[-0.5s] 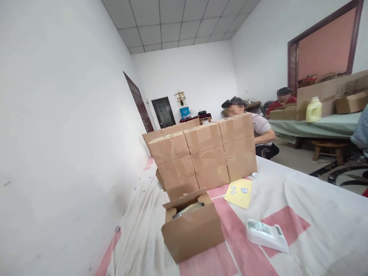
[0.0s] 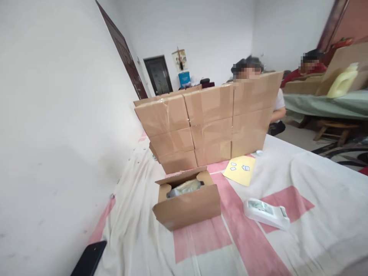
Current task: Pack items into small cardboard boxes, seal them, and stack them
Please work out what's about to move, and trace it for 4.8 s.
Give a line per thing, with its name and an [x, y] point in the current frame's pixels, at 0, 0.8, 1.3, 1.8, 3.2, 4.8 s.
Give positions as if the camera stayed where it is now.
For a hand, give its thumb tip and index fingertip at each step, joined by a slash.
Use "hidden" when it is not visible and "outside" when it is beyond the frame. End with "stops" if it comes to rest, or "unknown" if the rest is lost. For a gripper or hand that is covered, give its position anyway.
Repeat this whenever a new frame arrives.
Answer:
small brown cardboard box: [187, 201] [190, 202] [187, 202] [186, 204] [184, 200] [170, 201]

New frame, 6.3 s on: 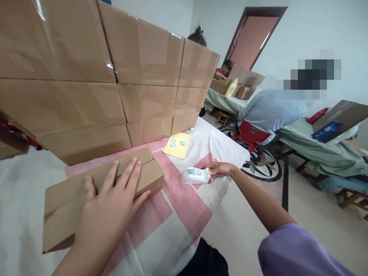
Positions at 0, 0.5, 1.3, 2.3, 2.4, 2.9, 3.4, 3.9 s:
small brown cardboard box: [102, 198] [110, 197] [109, 196] [115, 190] [114, 194] [125, 230] [131, 226] [131, 225]
strip of clear tape: hidden hidden hidden [179, 161] [155, 170] [127, 180] [133, 175] [137, 177]
left hand: [143, 188]/[141, 161] [146, 192]/[141, 165] [145, 193]/[143, 167] [125, 200]/[106, 173] [131, 204]/[106, 177] [111, 213]/[135, 183] [122, 217]/[144, 183] [126, 210]/[141, 194]
right hand: [209, 173]/[202, 174] [210, 174]/[202, 171] [210, 173]/[207, 173] [182, 159]/[186, 160] [161, 168]/[167, 166] [138, 180]/[137, 149] [141, 176]/[142, 149] [142, 178]/[151, 162]

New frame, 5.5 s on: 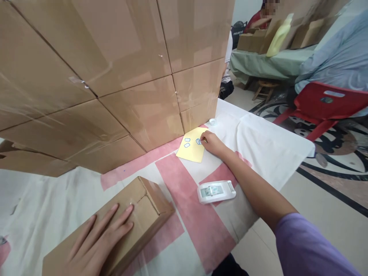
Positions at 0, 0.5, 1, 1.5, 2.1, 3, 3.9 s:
small blue-edged white label: [199, 141] [198, 141] [199, 142] [189, 151] [163, 208] [160, 205] [160, 204]
right hand: [204, 141]/[201, 142] [204, 141]/[198, 141] [203, 142]/[195, 141] [193, 149]/[190, 152] [165, 205]/[164, 206] [169, 222]/[162, 225] [169, 218]/[159, 219]

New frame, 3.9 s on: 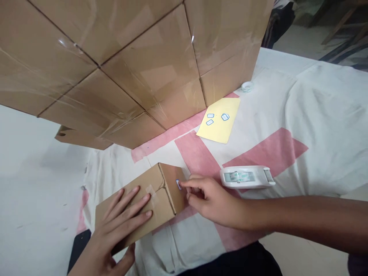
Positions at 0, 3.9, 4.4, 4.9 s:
small brown cardboard box with tabbed flaps: [79, 138] outside [16, 232] [121, 224]
right hand: [187, 199]/[177, 199] [9, 233]/outside [126, 268]/[126, 275] outside

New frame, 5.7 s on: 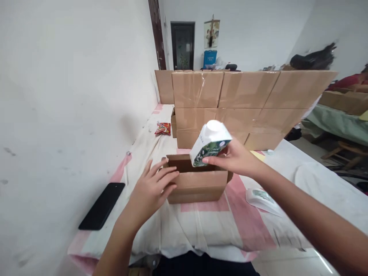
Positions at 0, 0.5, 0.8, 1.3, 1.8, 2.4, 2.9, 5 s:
small brown cardboard box with tabbed flaps: [197, 180] [205, 184] [205, 184] [203, 183] [192, 177] [190, 177] [188, 182] [190, 176]
green and white drink carton: [209, 143] [190, 179] [199, 186] [190, 184] [197, 177] hidden hidden hidden
left hand: [175, 184]/[181, 173] [173, 208]/[181, 207] [176, 207]/[181, 206] [172, 202]/[177, 199] [172, 193]/[163, 170] [173, 183]/[169, 165] [174, 173]/[171, 159] unknown
right hand: [202, 160]/[205, 145] [194, 174]/[189, 171] [204, 191]/[200, 186] [185, 181]/[182, 175] [221, 179]/[212, 173] [215, 170]/[213, 153] [218, 170]/[216, 156] unknown

